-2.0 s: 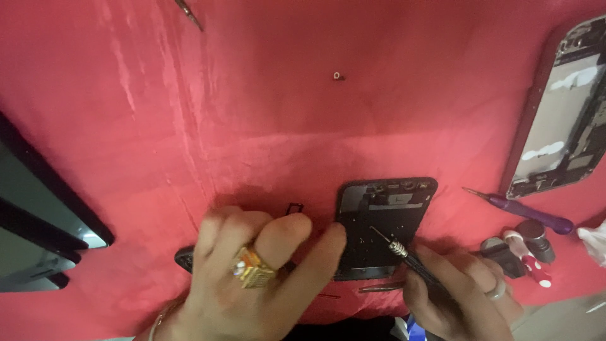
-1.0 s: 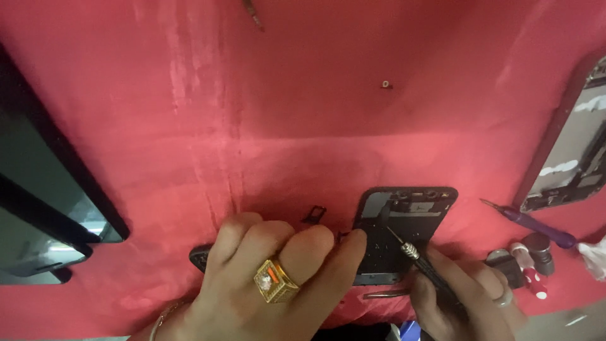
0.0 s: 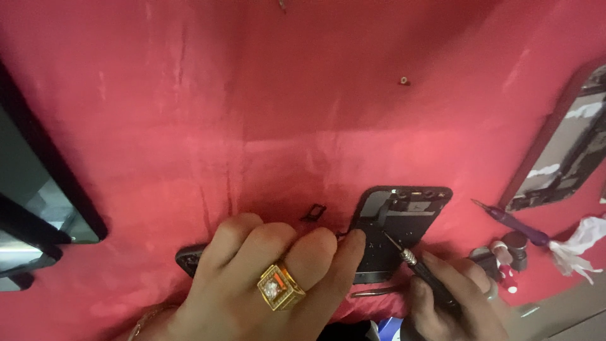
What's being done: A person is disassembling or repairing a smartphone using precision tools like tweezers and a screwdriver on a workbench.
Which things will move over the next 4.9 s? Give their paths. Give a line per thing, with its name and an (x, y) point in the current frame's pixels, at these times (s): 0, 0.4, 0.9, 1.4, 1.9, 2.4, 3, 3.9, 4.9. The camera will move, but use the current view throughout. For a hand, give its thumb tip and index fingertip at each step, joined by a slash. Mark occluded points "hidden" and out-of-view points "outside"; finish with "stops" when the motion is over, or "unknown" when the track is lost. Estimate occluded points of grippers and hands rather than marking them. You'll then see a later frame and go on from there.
black precision screwdriver with silver collar: (423, 273) (426, 276) (450, 295) (447, 307) outside outside outside outside outside
left hand: (334, 248)/(355, 233) (337, 254)/(359, 240) (375, 264)/(382, 260) (392, 308)/(391, 292) outside outside outside outside outside
right hand: (423, 275)/(431, 254) (422, 273)/(429, 262) (453, 308)/(449, 274) (459, 325)/(442, 291) outside outside outside outside outside

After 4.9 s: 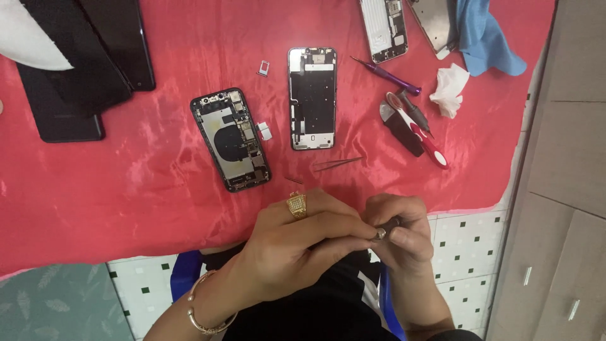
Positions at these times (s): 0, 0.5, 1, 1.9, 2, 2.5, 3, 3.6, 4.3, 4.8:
black precision screwdriver with silver collar: (385, 230) (385, 234) (389, 238) (392, 231) (390, 217) (395, 159) (392, 154) (376, 124) (348, 90) (348, 92)
left hand: (367, 240)/(371, 228) (368, 252)/(366, 243) (373, 261)/(368, 248) (352, 230)/(351, 228) (333, 195)/(328, 190) (317, 76)/(311, 85) (320, 64)/(318, 58) (305, 57)/(304, 55) (284, 59)/(294, 55) (289, 57)/(294, 53)
right hand: (392, 232)/(376, 227) (396, 238)/(377, 231) (400, 241)/(383, 235) (402, 235)/(383, 224) (399, 221)/(384, 213) (392, 157)/(393, 150) (388, 153)/(391, 149) (372, 123)/(377, 116) (344, 88)/(348, 83) (344, 89)/(347, 88)

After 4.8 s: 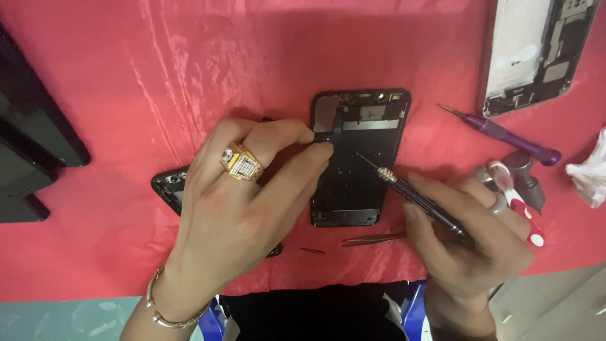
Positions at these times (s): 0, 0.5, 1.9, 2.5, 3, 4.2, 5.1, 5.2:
black precision screwdriver with silver collar: (415, 197) (404, 203) (387, 245) (386, 248) (386, 246) (393, 256) (401, 292) (412, 292)
left hand: (311, 141)/(322, 144) (305, 140)/(312, 152) (310, 170)/(310, 174) (310, 172)/(308, 178) (307, 171)/(306, 182) (326, 188)/(317, 187) (344, 232)/(338, 227) (345, 245)/(336, 242)
right hand: (409, 193)/(415, 184) (401, 197)/(410, 185) (394, 208)/(407, 202) (397, 208)/(406, 204) (396, 207)/(406, 205) (402, 215)/(412, 211) (402, 240)/(412, 229) (414, 238)/(421, 234)

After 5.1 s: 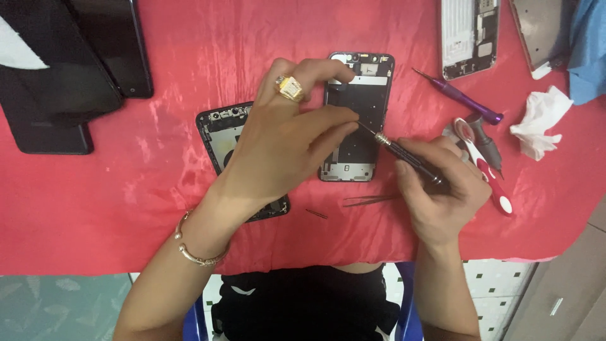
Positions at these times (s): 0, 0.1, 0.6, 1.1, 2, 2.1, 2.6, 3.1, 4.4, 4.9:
black precision screwdriver with silver collar: (402, 153) (407, 152) (422, 162) (413, 179) stops
metal tweezers: (372, 199) (372, 199) (372, 199) (365, 213) outside outside outside outside (351, 297) (390, 245)
left hand: (357, 122)/(352, 120) (359, 128)/(352, 127) outside outside outside outside outside outside (334, 334)/(338, 328) (291, 287)/(294, 286)
right hand: (398, 155)/(405, 144) (407, 156)/(413, 147) (426, 186)/(438, 175) (370, 238)/(372, 235) outside outside outside outside (362, 313)/(369, 317) (397, 257)/(396, 259)

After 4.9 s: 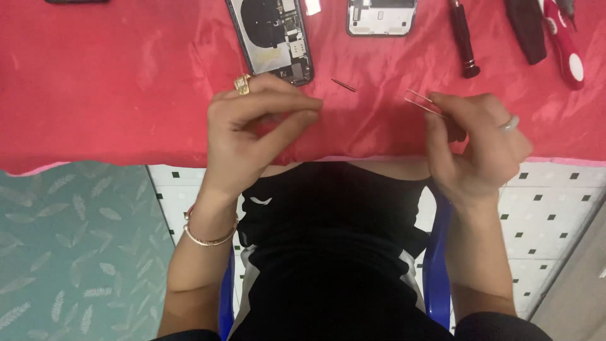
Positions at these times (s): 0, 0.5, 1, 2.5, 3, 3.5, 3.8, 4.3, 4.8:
metal tweezers: (428, 105) (378, 148) (356, 202) (363, 134) (368, 127) (380, 126) (385, 130) (377, 111) (360, 114)
left hand: (314, 111)/(318, 105) (309, 145)/(311, 138) (331, 197)/(333, 187) (305, 162)/(309, 150) (303, 149)/(308, 139) (314, 140)/(315, 130) (336, 120)/(341, 107) (322, 116)/(327, 107) (315, 117)/(319, 109)
right hand: (437, 101)/(437, 98) (379, 150)/(383, 144) (370, 206)/(365, 191) (358, 135)/(362, 126) (362, 131)/(366, 123) (376, 130)/(378, 118) (388, 133)/(390, 120) (376, 115)/(376, 105) (361, 118)/(364, 112)

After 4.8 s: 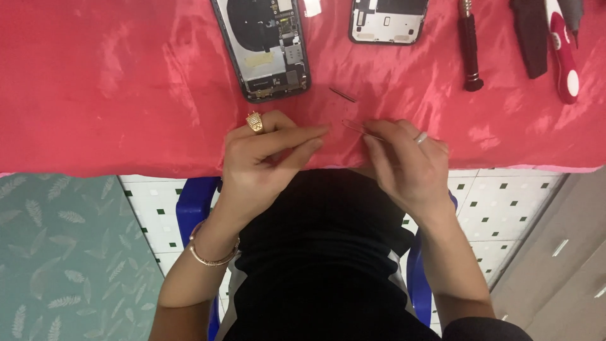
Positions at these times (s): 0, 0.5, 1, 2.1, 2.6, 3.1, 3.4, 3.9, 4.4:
metal tweezers: (364, 130) (356, 127) (356, 128) (350, 116) (347, 118) (346, 118) (347, 118) (348, 117) (368, 117)
left hand: (320, 140)/(326, 133) (320, 141)/(324, 137) (317, 141)/(322, 131) (314, 141)/(318, 127) (316, 142)/(317, 130) (316, 142)/(317, 129) (314, 141)/(318, 128) (315, 140)/(320, 128) (331, 130)/(333, 117)
right hand: (364, 135)/(368, 128) (362, 132)/(365, 129) (365, 132)/(366, 126) (357, 102)/(357, 100) (353, 103)/(353, 103) (356, 104)/(353, 103) (357, 105)/(353, 102) (358, 104)/(355, 105) (377, 110)/(377, 107)

